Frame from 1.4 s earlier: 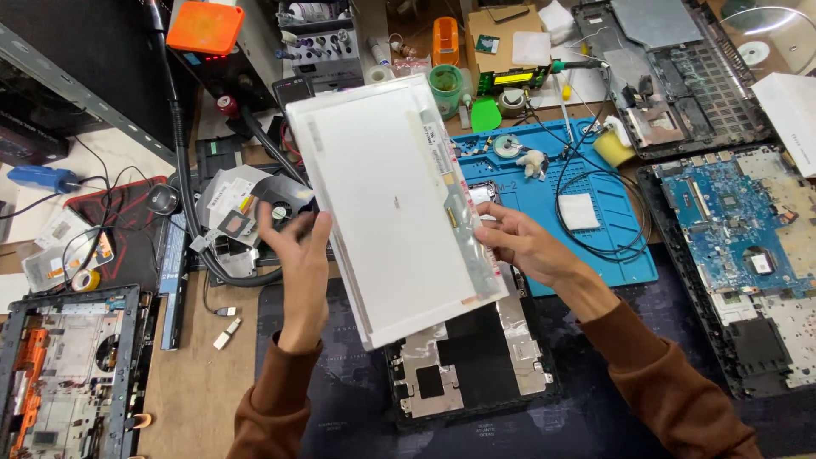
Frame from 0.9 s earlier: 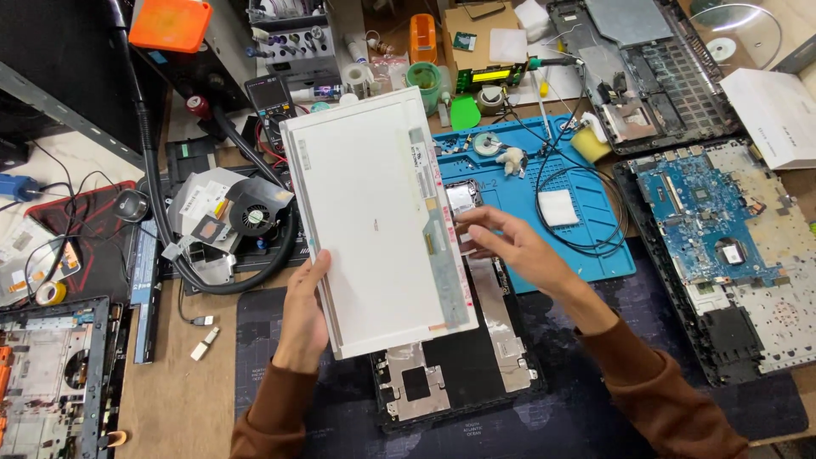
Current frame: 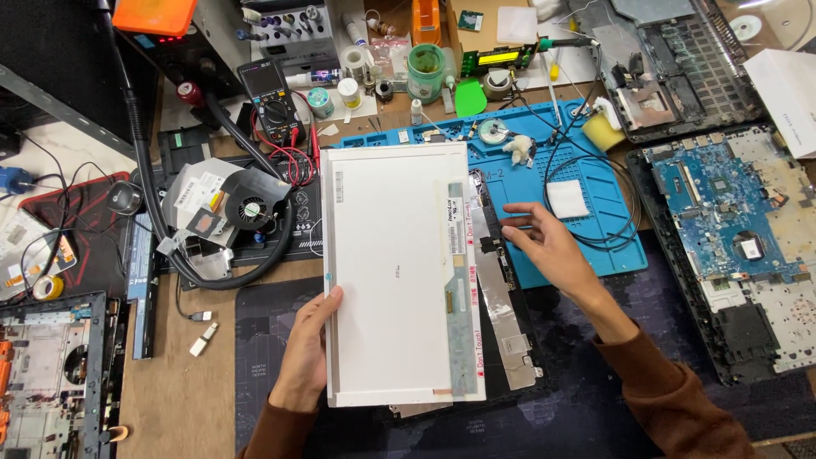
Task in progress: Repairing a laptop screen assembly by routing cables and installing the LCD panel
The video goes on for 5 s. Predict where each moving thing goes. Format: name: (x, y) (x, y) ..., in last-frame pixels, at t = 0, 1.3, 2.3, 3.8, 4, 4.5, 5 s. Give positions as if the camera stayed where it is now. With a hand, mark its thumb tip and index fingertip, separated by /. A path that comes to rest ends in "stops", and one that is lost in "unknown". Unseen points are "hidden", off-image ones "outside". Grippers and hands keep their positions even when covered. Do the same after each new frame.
white-backed LCD panel: (400, 274) (327, 206) (324, 264) (306, 267) (311, 263) (314, 256) (319, 251)
foil-lined laptop lid: (495, 301) (474, 235) (460, 232) stops
display cable with yellow-taped connector: hidden (428, 257) (423, 261) (411, 249) (408, 247) (399, 252) (388, 257)
left hand: (339, 291)/(354, 292) (250, 213)/(289, 220) (284, 265)/(267, 241) (263, 263)/(249, 247) (271, 257)/(256, 239) (276, 250)/(262, 234) (286, 246)/(272, 230)
right hand: (507, 229)/(503, 210) (520, 190)/(519, 171) (428, 267)/(430, 255) (416, 250)/(417, 251) (412, 247)/(412, 247) (399, 258)/(405, 255) (390, 257)/(391, 248)

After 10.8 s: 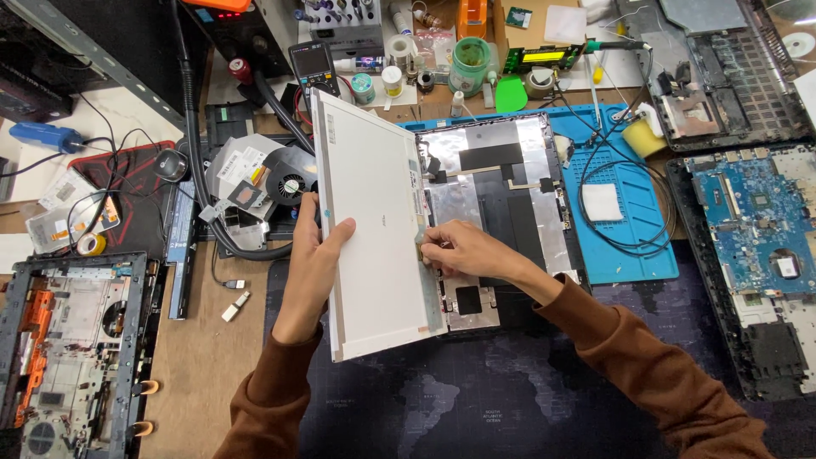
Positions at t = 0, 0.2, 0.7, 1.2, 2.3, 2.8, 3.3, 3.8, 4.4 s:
right hand: (423, 253)/(432, 265) (424, 252)/(430, 264) (423, 255)/(437, 241) (424, 249)/(434, 238) (418, 250)/(427, 242) (419, 250)/(428, 249) stops

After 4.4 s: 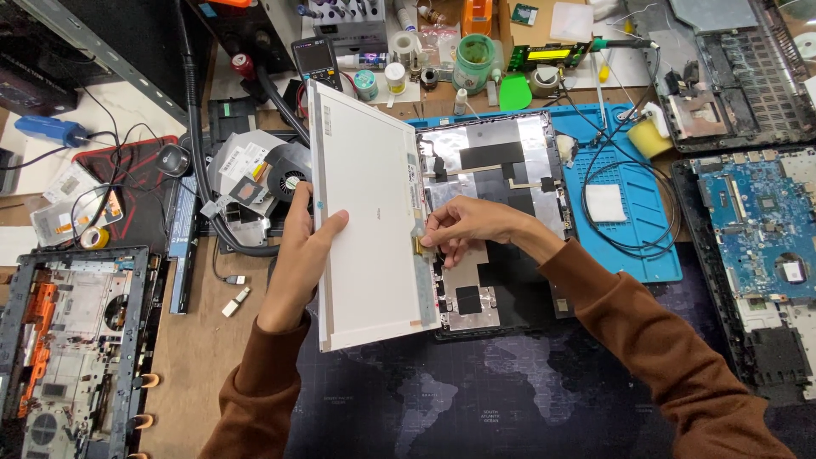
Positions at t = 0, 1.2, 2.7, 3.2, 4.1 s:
right hand: (425, 249)/(432, 247) (425, 249)/(434, 247) (422, 247)/(426, 238) (407, 248)/(431, 256) (419, 248)/(429, 261)

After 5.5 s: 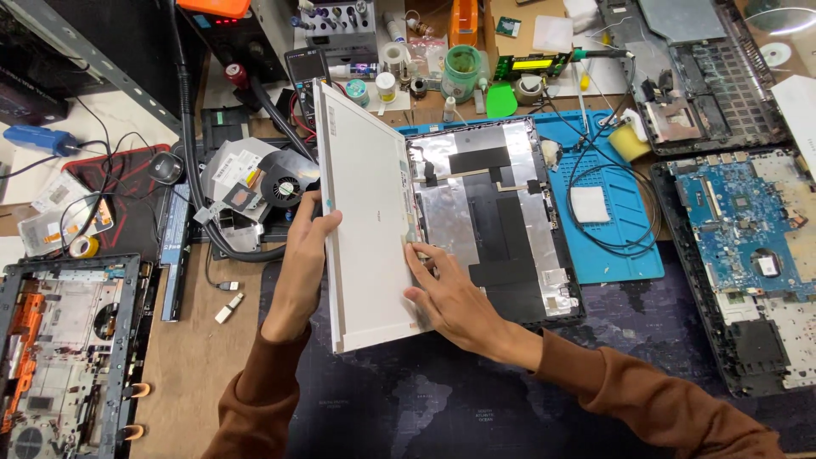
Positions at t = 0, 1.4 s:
white-backed LCD panel: (376, 219) (478, 210)
left hand: (343, 213)/(349, 203) (458, 271)/(465, 237)
right hand: (407, 290)/(405, 249) (521, 195)/(495, 224)

